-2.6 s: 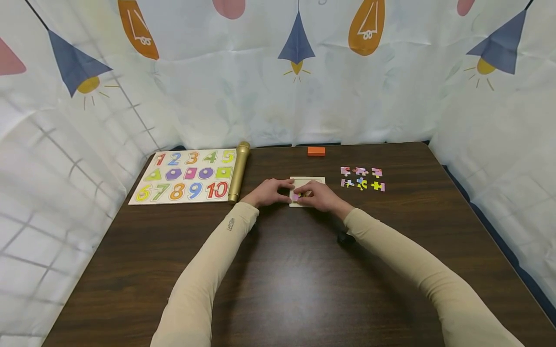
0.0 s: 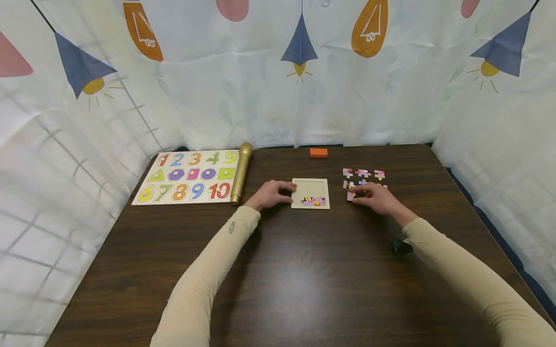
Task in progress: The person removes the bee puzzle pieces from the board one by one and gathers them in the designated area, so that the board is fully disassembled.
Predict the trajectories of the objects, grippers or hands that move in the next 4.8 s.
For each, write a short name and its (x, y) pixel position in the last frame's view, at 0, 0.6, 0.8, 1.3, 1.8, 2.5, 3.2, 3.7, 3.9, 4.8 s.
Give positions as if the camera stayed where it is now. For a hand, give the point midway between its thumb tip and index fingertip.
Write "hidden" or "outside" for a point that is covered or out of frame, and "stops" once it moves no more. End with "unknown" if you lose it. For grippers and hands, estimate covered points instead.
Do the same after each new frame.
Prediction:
right hand: (344, 196) (342, 200) (342, 201) (341, 200) (342, 201) (342, 201) (341, 193) (315, 193) (305, 195) (300, 202)

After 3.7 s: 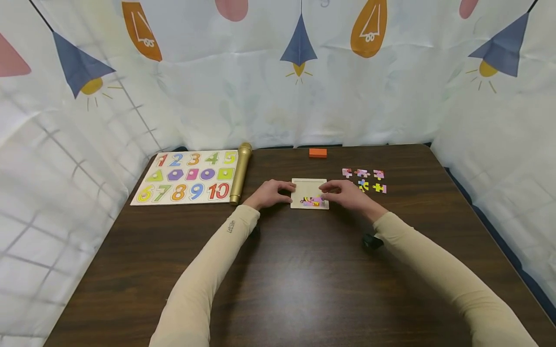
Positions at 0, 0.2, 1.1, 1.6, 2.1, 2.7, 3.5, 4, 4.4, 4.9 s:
pink edge jigsaw piece with bee stripes: (308, 201) (308, 201) (307, 200) (307, 201) (307, 201) (307, 201) (307, 200) (308, 198) (312, 196) (340, 195)
right hand: (314, 193) (304, 195) (299, 202) (299, 203) (299, 203) (299, 202) (300, 200) (301, 197) (307, 195) (336, 196)

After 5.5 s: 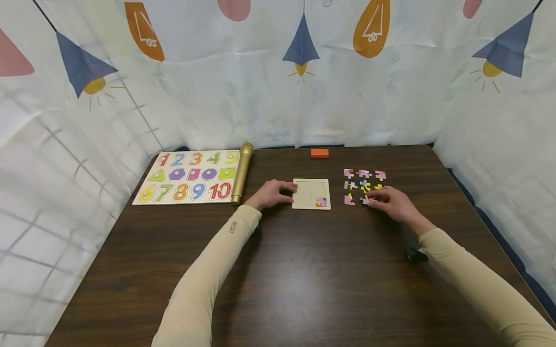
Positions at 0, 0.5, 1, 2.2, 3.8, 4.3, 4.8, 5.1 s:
right hand: (362, 200) (360, 202) (360, 201) (360, 202) (314, 199) (314, 201) stops

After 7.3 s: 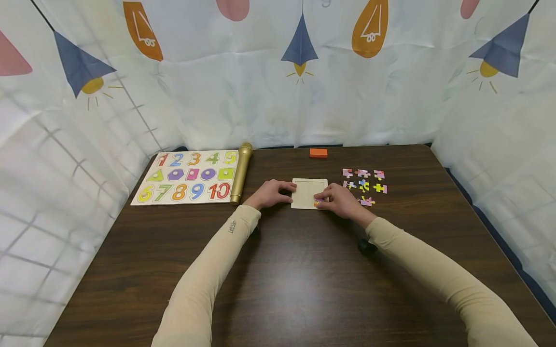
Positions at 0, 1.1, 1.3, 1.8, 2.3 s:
pink corner jigsaw piece with orange spot: (319, 201) (358, 194) (376, 196) (389, 202) (386, 201)
right hand: (308, 203) (350, 196) (366, 196) (380, 203) (378, 202)

